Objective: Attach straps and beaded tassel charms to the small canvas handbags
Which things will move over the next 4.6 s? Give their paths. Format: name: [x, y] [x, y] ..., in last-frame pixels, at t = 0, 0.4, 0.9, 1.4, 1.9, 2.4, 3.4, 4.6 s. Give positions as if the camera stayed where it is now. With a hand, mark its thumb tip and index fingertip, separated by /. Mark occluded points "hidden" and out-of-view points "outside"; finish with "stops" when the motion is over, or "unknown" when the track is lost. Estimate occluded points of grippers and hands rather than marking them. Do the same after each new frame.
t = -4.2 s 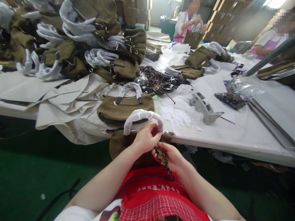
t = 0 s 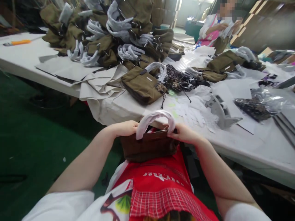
olive canvas handbag: [148, 146] [149, 143] [144, 147] [152, 142] [153, 139] [159, 144] [153, 140] [155, 136]
left hand: [144, 130]/[144, 135] [135, 135]/[141, 132] [148, 141]/[155, 137] [149, 131]/[150, 134] [153, 130]/[155, 133] [155, 128]/[156, 126] [147, 122]/[149, 123] [149, 122]/[151, 120]
right hand: [169, 135]/[163, 129] [172, 128]/[172, 125] [177, 133]/[182, 135] [203, 130]/[186, 153] [157, 149]/[148, 146] [145, 143]/[147, 146] [151, 141]/[148, 141] [170, 119]/[165, 117]

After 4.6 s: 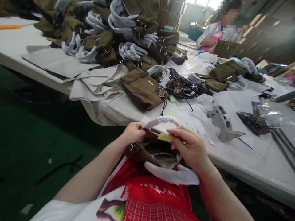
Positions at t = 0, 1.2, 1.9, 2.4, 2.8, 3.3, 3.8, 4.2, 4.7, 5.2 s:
olive canvas handbag: [154, 151] [150, 153] [152, 150] [151, 152] [151, 153] [151, 154] [150, 154] [150, 158] [156, 159] [159, 164]
small green paper tag: [165, 138] [160, 136] [189, 121] [183, 119] stops
left hand: [148, 133]/[150, 130] [148, 134]/[149, 131] [145, 133]/[147, 130] [150, 133]/[151, 132] [152, 133]/[152, 131] [156, 138]/[154, 137] [156, 135]/[155, 134] [150, 146]/[153, 133] [151, 147]/[150, 146] [168, 151]/[166, 151]
right hand: [174, 136]/[168, 132] [157, 137]/[155, 138] [189, 117]/[186, 119] [149, 140]/[146, 142] [152, 145]/[147, 141] [153, 141]/[148, 143] [149, 145]/[145, 146] [148, 145]/[144, 145] [155, 147]/[154, 154] [152, 146]/[154, 149]

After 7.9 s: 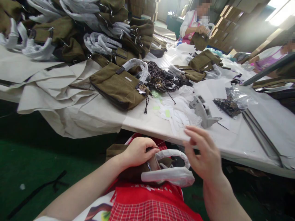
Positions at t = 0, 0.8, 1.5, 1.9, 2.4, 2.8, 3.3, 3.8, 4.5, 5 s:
olive canvas handbag: [138, 167] [136, 166] [141, 161] [136, 163] [138, 158] [140, 154] [142, 150] [142, 152] [141, 148] [143, 146]
coiled black strap: hidden hidden hidden hidden hidden [171, 87] [151, 115] stops
thin plastic loop fastener: [162, 143] [152, 148] hidden hidden hidden hidden [153, 143] [153, 144] [152, 141] hidden
left hand: [159, 150]/[158, 153] [150, 144]/[152, 151] [146, 145]/[147, 151] [146, 133]/[145, 140] [168, 89]/[167, 90] [172, 91]/[171, 90] [143, 119]/[149, 119] [145, 131]/[146, 128] [145, 128]/[149, 126] [145, 123]/[146, 127]
right hand: [184, 141]/[182, 128] [158, 150]/[157, 155] [150, 149]/[148, 152] [147, 146]/[144, 151] unknown

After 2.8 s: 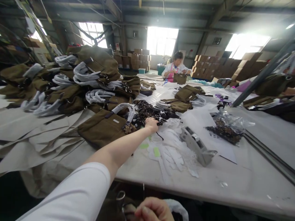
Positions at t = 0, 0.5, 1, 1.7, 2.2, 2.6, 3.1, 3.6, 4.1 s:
olive canvas handbag: outside outside outside [119, 216] [121, 211] [114, 202] [119, 211] [119, 212] [121, 215]
coiled black strap: [158, 122] [137, 158] [135, 158] [136, 157] [135, 158] [130, 159] [131, 160] stops
thin plastic loop fastener: hidden [129, 208] [135, 205] [134, 201] hidden hidden hidden hidden hidden
left hand: [160, 126]/[159, 124] [127, 164]/[135, 164] [129, 183]/[132, 177] [129, 177]/[135, 172] [128, 171]/[129, 176] [127, 163]/[129, 167] [131, 178]/[133, 179] [133, 182]/[134, 185] [135, 185]/[134, 189]

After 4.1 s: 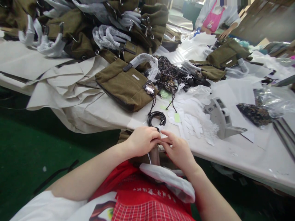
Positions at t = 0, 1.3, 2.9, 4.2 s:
olive canvas handbag: [148, 158] [149, 158] [140, 157] [138, 158]
left hand: [160, 140]/[158, 143] [157, 138]/[155, 142] [131, 159]/[128, 161] [124, 147]/[127, 141]

